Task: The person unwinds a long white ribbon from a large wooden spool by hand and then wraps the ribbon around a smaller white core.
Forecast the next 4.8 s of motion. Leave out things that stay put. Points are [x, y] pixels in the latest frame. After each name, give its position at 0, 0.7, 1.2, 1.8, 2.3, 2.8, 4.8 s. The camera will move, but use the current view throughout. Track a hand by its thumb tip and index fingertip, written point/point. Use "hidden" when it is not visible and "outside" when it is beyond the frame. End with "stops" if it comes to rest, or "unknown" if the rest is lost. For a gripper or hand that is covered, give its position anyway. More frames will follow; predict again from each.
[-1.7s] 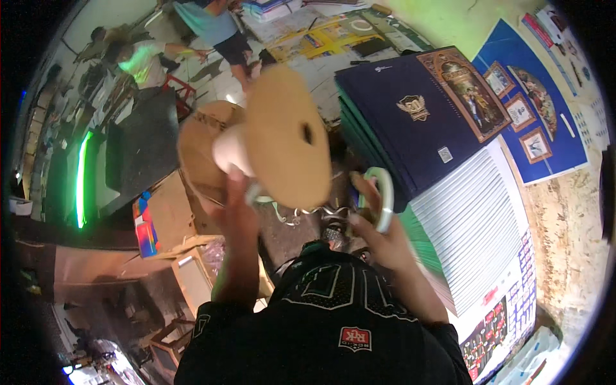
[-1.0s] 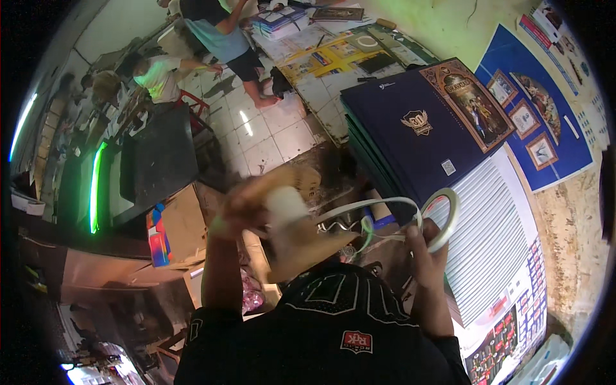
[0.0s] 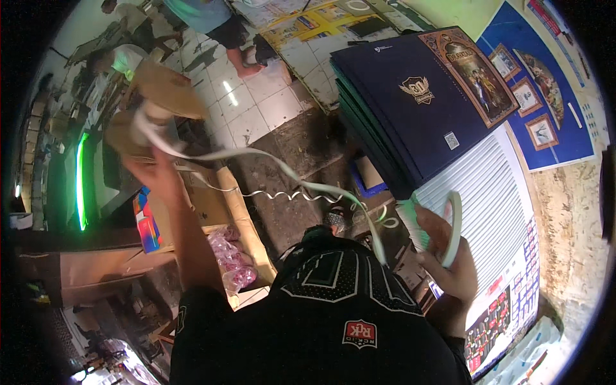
brown cardboard spool: [154, 111] [275, 182] [231, 263] [227, 290] [156, 271] [179, 267] [151, 244]
white tape roll: [450, 229] [357, 194] [369, 211] [351, 190] [316, 210] [262, 234] [317, 231]
flat white ribbon strip: [284, 168] [311, 200] [293, 255] [294, 235] [244, 269] [228, 253] [248, 250]
long curly white ribbon: [308, 197] [295, 226] [294, 262] [299, 267] [237, 247] [233, 258] [253, 239]
left hand: [156, 137]/[129, 137] [271, 201]/[239, 176] [222, 269]/[216, 267] [219, 272]/[208, 255] [172, 281]/[170, 260] [197, 271]/[176, 248] [139, 232]/[152, 208]
right hand: [415, 257]/[422, 217] [332, 220]/[334, 215] [350, 239]/[352, 240] [333, 215]/[335, 213] [300, 228]/[299, 205] [250, 259]/[251, 242] [304, 248]/[322, 240]

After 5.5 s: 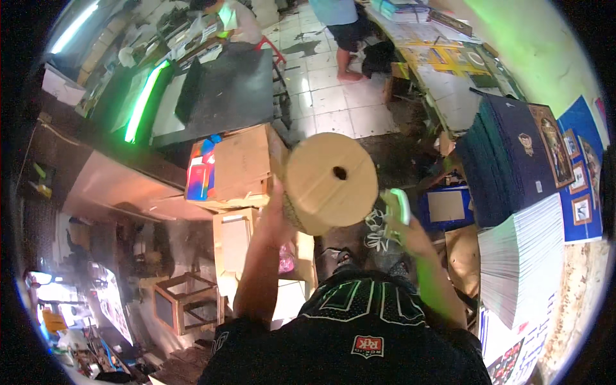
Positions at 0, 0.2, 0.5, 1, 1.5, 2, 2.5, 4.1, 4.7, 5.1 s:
brown cardboard spool: [330, 183] [334, 172] [312, 187] [210, 177] [384, 118] [455, 88] stops
white tape roll: [399, 208] [375, 197] [381, 175] [406, 221] [559, 295] [540, 261] [477, 174] [461, 235] [468, 249] [478, 282]
flat white ribbon strip: [390, 231] [362, 215] [357, 196] [376, 237] [527, 277] [521, 258] [456, 176] [379, 131] [384, 156] [411, 167]
long curly white ribbon: [376, 231] [381, 239] [371, 230] [375, 217] [398, 224] [405, 218] [403, 199] [390, 207] [409, 224] [412, 220]
left hand: [276, 180]/[300, 174] [295, 169]/[317, 164] [288, 183]/[310, 177] [214, 183]/[196, 186] [392, 124]/[377, 102] [455, 106]/[461, 87] [463, 168]/[461, 175] [330, 88]/[327, 92] [310, 71]/[309, 73] [353, 109]/[350, 114]
right hand: [388, 216]/[386, 209] [361, 210]/[357, 197] [363, 190]/[363, 165] [391, 235]/[392, 238] [547, 334]/[545, 320] [522, 274]/[523, 266] [465, 179]/[463, 185] [448, 224]/[451, 226] [443, 237]/[443, 244] [459, 256]/[460, 257]

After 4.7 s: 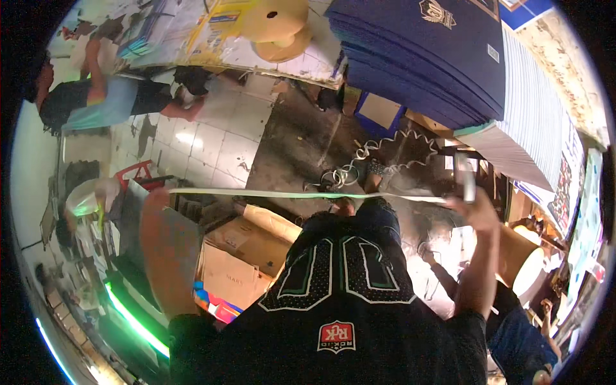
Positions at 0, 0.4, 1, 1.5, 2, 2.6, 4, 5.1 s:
white tape roll: [466, 180] [500, 207] [375, 191] [431, 203] [424, 202] [378, 163] [339, 165] [324, 179]
flat white ribbon strip: [308, 195] [341, 179] [366, 178] [352, 194] [322, 181] [283, 165] [311, 205] [283, 230]
long curly white ribbon: [377, 159] [375, 154] [354, 160] stops
left hand: [167, 196]/[168, 196] [232, 188]/[235, 190] [343, 207]/[338, 211] [235, 194]/[228, 198] [230, 155]/[233, 151] [213, 180]/[216, 181] [288, 236]/[294, 238] [249, 252]/[247, 249]
right hand: [436, 198]/[438, 195] [464, 199]/[464, 194] [359, 184]/[350, 189] [428, 189]/[422, 187] [418, 197]/[411, 197] [384, 143]/[375, 142] [344, 152]/[339, 154] [315, 175]/[316, 179]

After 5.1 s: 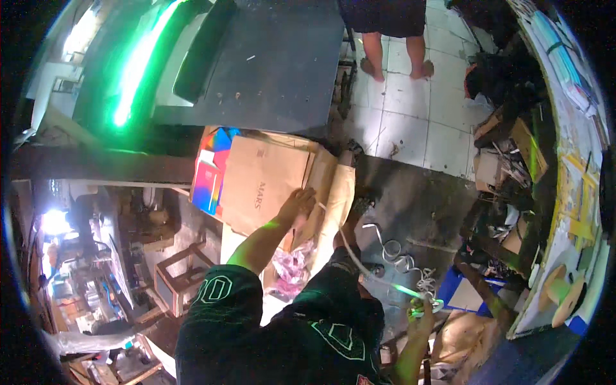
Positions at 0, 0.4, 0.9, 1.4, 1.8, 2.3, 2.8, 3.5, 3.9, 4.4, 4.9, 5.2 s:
white tape roll: [424, 308] [406, 276] [432, 322] [401, 312] [361, 297] [341, 299] [323, 302] [313, 326] [333, 291] [339, 284] [342, 278] [344, 277]
flat white ribbon strip: [358, 265] [373, 204] [387, 259] [381, 261] [378, 241] [368, 266] [368, 266] [355, 265] [328, 252] [328, 246] stops
left hand: [307, 208]/[310, 203] [307, 198]/[312, 191] [347, 199]/[343, 198] [356, 221]/[351, 217] [355, 233]/[346, 237] [354, 261]/[350, 268] [360, 277]/[353, 281] [332, 251]/[325, 249] [329, 241]/[327, 244] [326, 239]/[331, 248] [323, 234]/[332, 247] [324, 234]/[333, 247]
right hand: [427, 297]/[422, 297] [416, 267]/[412, 265] [437, 323]/[437, 319] [380, 323]/[373, 317] [360, 307]/[369, 291] [339, 301]/[366, 288] [336, 284]/[346, 286] [323, 310]/[326, 307] [332, 266]/[335, 264] [332, 258]/[332, 259] [334, 254]/[334, 257] [333, 253]/[333, 257]

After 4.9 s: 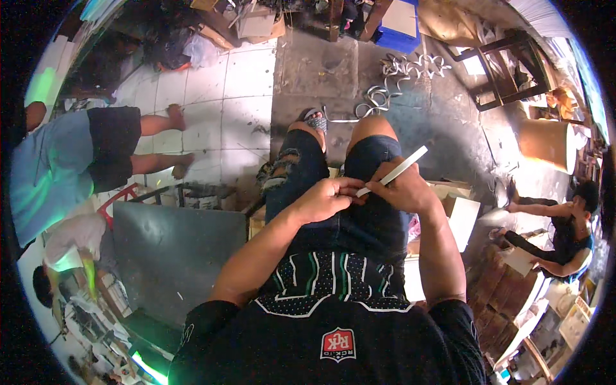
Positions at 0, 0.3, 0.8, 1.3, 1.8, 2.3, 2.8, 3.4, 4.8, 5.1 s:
white tape roll: [404, 166] [403, 163] [400, 161] [412, 173] [429, 156] [425, 163] [422, 163] [422, 166] [417, 165] [422, 155]
flat white ribbon strip: [364, 192] [363, 192] [361, 193] [368, 188] [370, 186] [362, 193] [354, 195] [351, 196] [344, 197] [345, 196]
left hand: [350, 200]/[366, 185] [350, 199]/[365, 184] [354, 196]/[365, 184] [357, 190]/[361, 185] [336, 202]/[340, 196] [324, 213]/[325, 203] [318, 215]/[318, 204] [316, 215]/[316, 206] [302, 216]/[302, 208] [288, 224]/[287, 214]
right hand: [373, 183]/[378, 181] [373, 183]/[379, 182] [371, 183]/[378, 182] [386, 184]/[383, 179] [409, 154]/[408, 161] [400, 163]/[403, 166] [391, 164]/[398, 165] [388, 166]/[397, 167] [386, 165]/[398, 165] [401, 156]/[400, 162]

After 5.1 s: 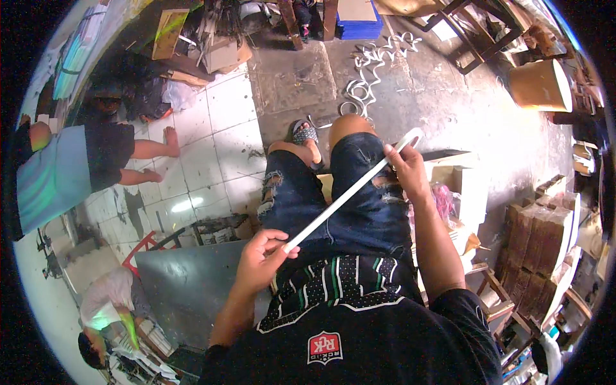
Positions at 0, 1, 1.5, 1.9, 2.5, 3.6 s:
flat white ribbon strip: [336, 205] [326, 214] [325, 213] [320, 216] [308, 226] [301, 231]
left hand: [286, 245]/[284, 235] [266, 259]/[264, 247] [265, 259]/[263, 246] [256, 265]/[252, 253] [222, 286]/[215, 269] [215, 292]/[208, 272]

